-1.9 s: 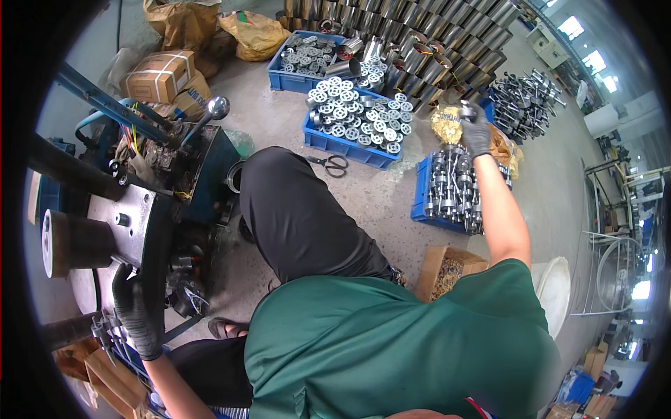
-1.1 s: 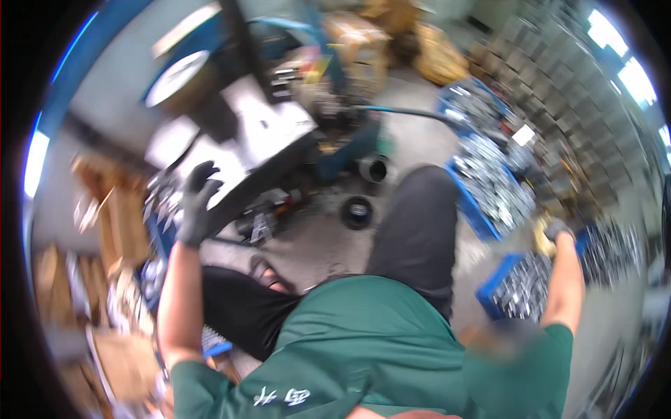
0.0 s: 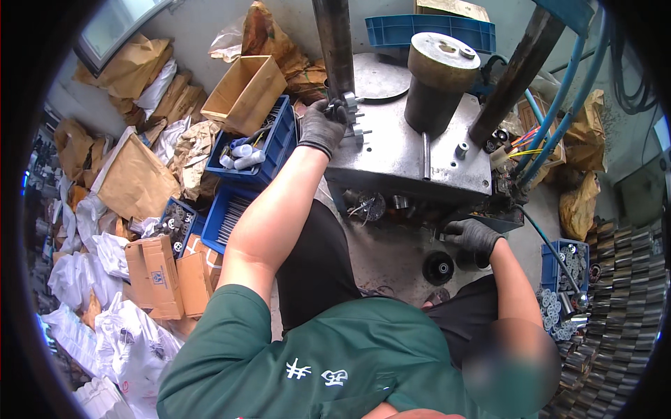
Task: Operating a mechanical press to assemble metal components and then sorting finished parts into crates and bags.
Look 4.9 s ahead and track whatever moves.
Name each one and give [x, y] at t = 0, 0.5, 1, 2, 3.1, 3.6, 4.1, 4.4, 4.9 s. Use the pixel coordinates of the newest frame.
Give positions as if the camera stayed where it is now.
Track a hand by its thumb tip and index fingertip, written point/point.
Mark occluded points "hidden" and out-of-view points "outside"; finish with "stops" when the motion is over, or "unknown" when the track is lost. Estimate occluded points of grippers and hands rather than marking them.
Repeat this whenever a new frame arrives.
metal rotor shaft: [340, 107] [413, 145] [407, 130] [412, 129] [404, 140] [446, 39] [457, 27] [467, 30] [467, 29]
small metal bearing: [462, 148] [462, 148] [466, 146] [482, 55] [468, 49] [468, 49] [468, 49] [468, 49] hidden
left hand: [325, 101]/[327, 101] [419, 132]/[421, 127] [415, 138]/[414, 132] [411, 138]/[408, 130] [408, 156]/[406, 140] [459, 57]/[452, 39] [465, 31]/[458, 13] [481, 39]/[472, 22] [483, 38]/[469, 21]
right hand: [448, 239]/[446, 234] [457, 228]/[456, 217] [469, 148]/[474, 139] [480, 59]/[484, 54] [451, 212]/[457, 214] [451, 231]/[461, 235] [439, 244]/[445, 240] [444, 251]/[445, 243] [560, 272]/[563, 256]

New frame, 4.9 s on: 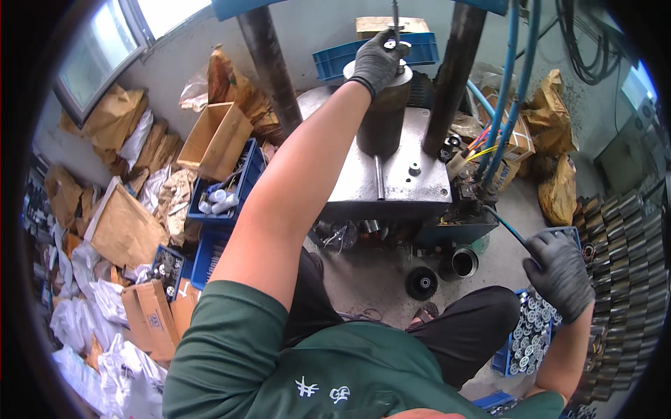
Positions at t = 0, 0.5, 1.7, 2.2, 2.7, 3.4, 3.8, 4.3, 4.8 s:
press lever with ball knob: [518, 237] [509, 250] [525, 238] [535, 218] [511, 257] [511, 252] [520, 246] [533, 186] [548, 211]
metal rotor shaft: [396, 46] [400, 46] [398, 47] [397, 45] [397, 48] hidden hidden [395, 47] [400, 127]
left hand: [411, 51]/[398, 37] [412, 50]/[396, 32] [409, 48]/[405, 35] [410, 48]/[406, 35] [410, 48]/[405, 35] [411, 48]/[406, 31] [412, 50]/[406, 44] [409, 56]/[406, 45] [405, 145]/[409, 118]
right hand: [530, 262]/[530, 246] [514, 300]/[517, 293] [560, 235]/[560, 222] [573, 184]/[574, 169] [513, 300]/[514, 288] [519, 300]/[518, 283] [541, 263]/[544, 248] [564, 116]/[567, 110] [593, 161]/[591, 157]

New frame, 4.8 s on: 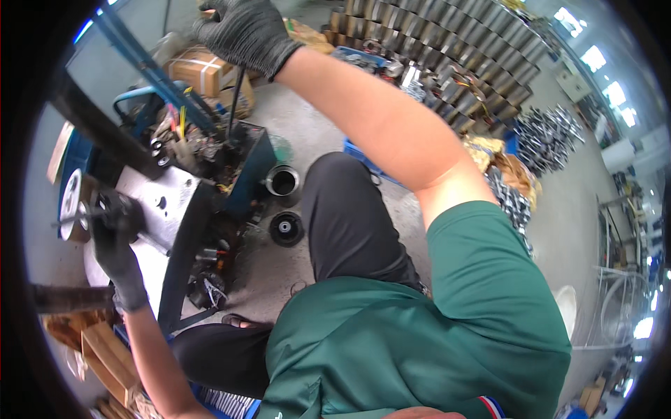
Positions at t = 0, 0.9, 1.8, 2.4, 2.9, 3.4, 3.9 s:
press lever with ball knob: [237, 86] [268, 121] stops
metal rotor shaft: [108, 214] [324, 194] [502, 195] hidden hidden hidden hidden
metal rotor shaft: hidden [121, 299] [121, 299] [121, 299] [121, 299] [129, 288] [136, 284]
metal rotor shaft: hidden [135, 301] [135, 301] [135, 301] [135, 301] [135, 301] [156, 312]
left hand: [121, 217]/[106, 198] [213, 249]/[213, 234] [231, 283]/[231, 261] [111, 271]/[114, 264] [139, 320]/[144, 323] [122, 297]/[119, 295] [113, 287]/[113, 287]
right hand: [201, 13]/[206, 11] [330, 177]/[319, 173] [502, 188]/[504, 188] [299, 187]/[284, 184] [240, 234]/[233, 231] [246, 232]/[235, 231] [245, 231]/[240, 229]

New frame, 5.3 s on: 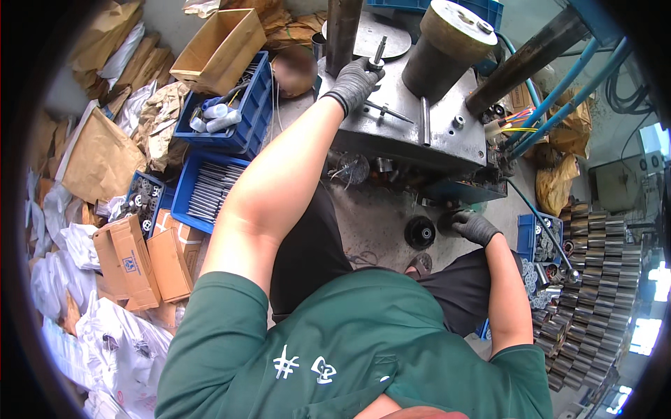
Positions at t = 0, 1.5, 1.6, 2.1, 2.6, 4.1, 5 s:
press lever with ball knob: [545, 227] [545, 227] [545, 227] [539, 215] [531, 203] [527, 224] [526, 227]
metal rotor shaft: [374, 66] [397, 69] [397, 63] [407, 69] [422, 41] [479, 4] [483, 5]
small metal bearing: [459, 120] [477, 101] [498, 82] [482, 27] [487, 27] stops
left hand: [385, 75]/[378, 70] [411, 76]/[407, 64] [411, 73]/[406, 60] [422, 73]/[412, 58] [444, 51]/[435, 29] [505, 18]/[490, 1] [505, 23]/[491, 2]
right hand: [454, 227]/[451, 221] [472, 103]/[476, 101] [494, 86]/[497, 83] [482, 27]/[487, 26] [556, 210]/[559, 202] [537, 271]/[541, 254] [535, 273]/[537, 264]

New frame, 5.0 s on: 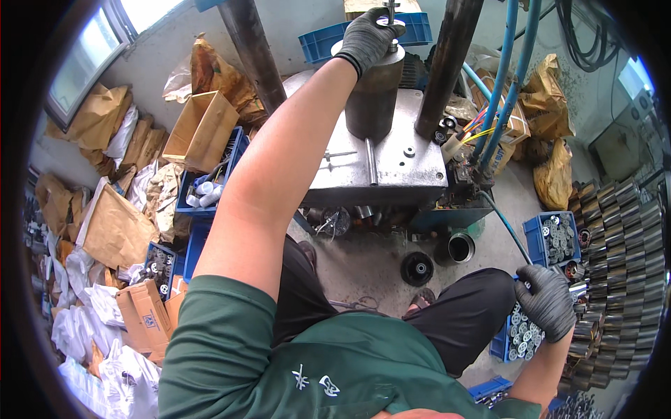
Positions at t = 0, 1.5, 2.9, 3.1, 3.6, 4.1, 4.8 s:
press lever with ball knob: [513, 235] [509, 245] [513, 232] [528, 216] [540, 171] [529, 232] [529, 232]
metal rotor shaft: [391, 24] [389, 26] [390, 27] [389, 26] [388, 28] [429, 205] [513, 308]
small metal bearing: [393, 45] [393, 45] [393, 45] [393, 45] hidden hidden [499, 260]
left hand: [409, 32]/[392, 17] [402, 23]/[392, 17] [403, 28]/[394, 26] [404, 27]/[396, 23] [399, 36]/[390, 20] [432, 223]/[439, 193] [413, 211]/[428, 205]
right hand: [520, 285]/[523, 274] [507, 301]/[513, 299] [528, 273]/[528, 260] [568, 209]/[572, 198] [573, 104]/[575, 103] [589, 236]/[579, 234] [526, 308]/[519, 298]

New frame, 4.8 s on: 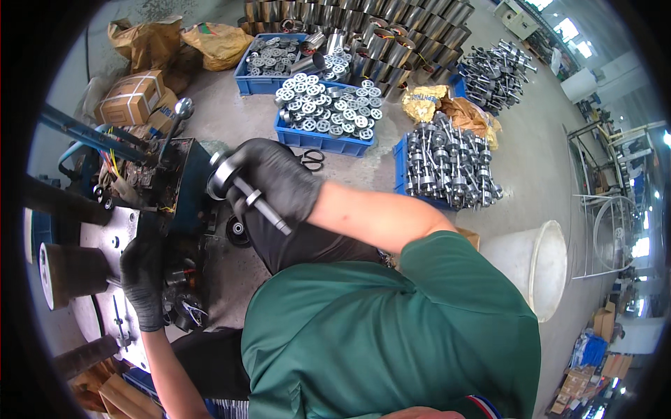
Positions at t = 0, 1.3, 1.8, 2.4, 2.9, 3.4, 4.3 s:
metal rotor shaft: [123, 337] [123, 337] [124, 334] [100, 342] [101, 336] [93, 331] [74, 345]
small metal bearing: [115, 242] [115, 242] [115, 242] [115, 242] [113, 239] hidden [42, 260]
left hand: [154, 257]/[149, 242] [95, 315]/[89, 311] [127, 328]/[119, 328] [103, 328]/[103, 328] [95, 326]/[99, 318] [93, 316]/[92, 310] [82, 323]/[71, 327]
right hand: [235, 157]/[224, 164] [323, 94]/[315, 85] [176, 225]/[164, 234] [143, 228]/[134, 229] [117, 235]/[115, 224] unknown

